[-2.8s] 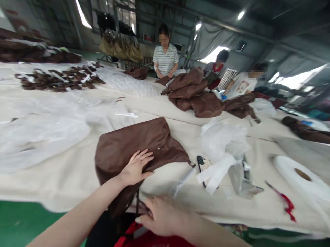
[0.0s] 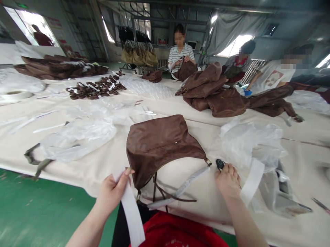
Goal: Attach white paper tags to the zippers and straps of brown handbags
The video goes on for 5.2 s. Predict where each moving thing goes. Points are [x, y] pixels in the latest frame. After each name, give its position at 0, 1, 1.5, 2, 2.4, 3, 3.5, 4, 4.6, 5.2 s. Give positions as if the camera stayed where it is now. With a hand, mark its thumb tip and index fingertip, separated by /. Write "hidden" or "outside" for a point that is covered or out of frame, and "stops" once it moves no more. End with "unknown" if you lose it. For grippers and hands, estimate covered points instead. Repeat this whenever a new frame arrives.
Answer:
white paper strip: [131, 209] outside outside outside outside [108, 246] [109, 243] outside [122, 241] [123, 235]
left hand: [131, 172]/[131, 177] [133, 206]/[127, 213] [130, 223]/[122, 234] [136, 224]/[127, 232] [138, 222]/[129, 231] [140, 207]/[134, 220] [144, 193]/[135, 211] [145, 200]/[129, 216] [149, 186]/[140, 200] [148, 183]/[143, 196]
right hand: [219, 170]/[226, 165] [146, 184]/[149, 196] [149, 190]/[150, 189] [149, 187]/[150, 186] [152, 184]/[153, 184] [148, 185]/[146, 187] [145, 183]/[148, 191] [152, 185]/[151, 181] [158, 184]/[154, 174] [159, 181]/[153, 174]

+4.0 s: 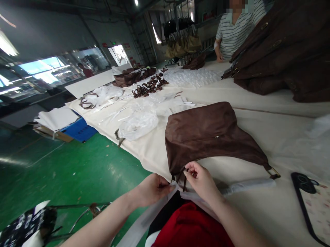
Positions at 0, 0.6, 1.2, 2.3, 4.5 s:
white paper strip: [147, 216] [155, 209] [157, 206] [162, 197] hidden
left hand: [175, 186]/[162, 193] [181, 174]/[172, 184] [181, 171]/[176, 182] [183, 164]/[182, 170] unknown
right hand: [184, 174]/[183, 170] [191, 176]/[188, 164] [192, 173]/[187, 164] [190, 166]/[188, 168] unknown

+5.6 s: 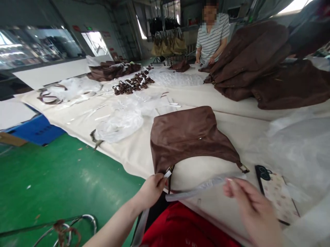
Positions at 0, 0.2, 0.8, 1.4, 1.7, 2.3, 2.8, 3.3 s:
white paper strip: [144, 216] [143, 218] [143, 221] [147, 224] [145, 233] [169, 189] [146, 228] [160, 215]
left hand: [166, 178]/[165, 187] [165, 180]/[164, 187] [168, 173]/[165, 185] [171, 182]/[170, 188] [172, 179]/[174, 191] [167, 191]/[171, 186] [171, 185]/[168, 190] [167, 186]/[165, 196]
right hand: [226, 185]/[223, 182] [168, 171]/[169, 178] [166, 177]/[170, 184] [165, 181]/[169, 186] [170, 179]/[172, 183] [170, 184]/[176, 191] [170, 179]/[172, 188] [181, 169]/[183, 174]

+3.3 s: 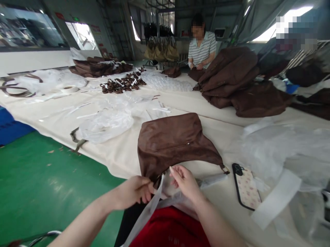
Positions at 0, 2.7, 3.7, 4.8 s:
brown leather handbag: [173, 141] [185, 142] [181, 146] [181, 146]
white paper strip: [276, 199] [276, 199] [173, 176] [142, 183]
left hand: [155, 184]/[153, 193] [192, 117]/[188, 119] unknown
right hand: [170, 167]/[171, 173] [238, 194]/[233, 193] [183, 196]/[172, 185] [178, 161]/[180, 162]

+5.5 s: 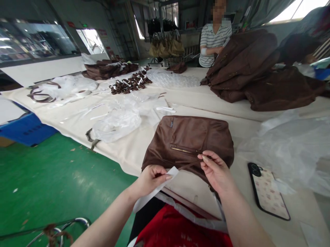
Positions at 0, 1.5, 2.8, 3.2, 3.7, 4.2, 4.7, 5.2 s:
white paper strip: [156, 189] [164, 180] [164, 191] [168, 186] [179, 174] [187, 165] [193, 161] [196, 157]
left hand: [171, 177]/[164, 182] [182, 174]/[179, 176] [189, 170]/[182, 176] [190, 166]/[184, 172] [196, 158]/[193, 162] [198, 156]/[195, 162] [199, 156]/[196, 163] [195, 153]/[196, 158]
right hand: [204, 158]/[205, 153] [191, 164]/[189, 157] [205, 161]/[198, 155] [205, 161]/[198, 159] [208, 159]/[202, 154] [207, 162]/[200, 157] [204, 163]/[198, 159] [197, 155]/[196, 162]

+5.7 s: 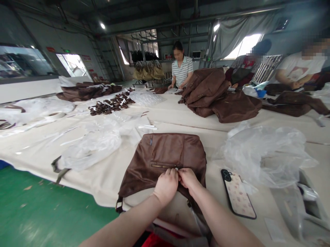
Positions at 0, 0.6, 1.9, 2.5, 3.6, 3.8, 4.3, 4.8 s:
white paper strip: [176, 172] [162, 196] [161, 184] [159, 196] [154, 214] [152, 221] [174, 176] [173, 176]
left hand: [175, 177]/[177, 175] [174, 171]/[174, 177] [178, 172]/[173, 177] [174, 175]/[173, 182] [176, 177]/[172, 185] [175, 180]/[172, 189] [172, 182]/[173, 185] [168, 182]/[169, 183]
right hand: [175, 168]/[175, 176] [175, 168]/[175, 176] outside unknown

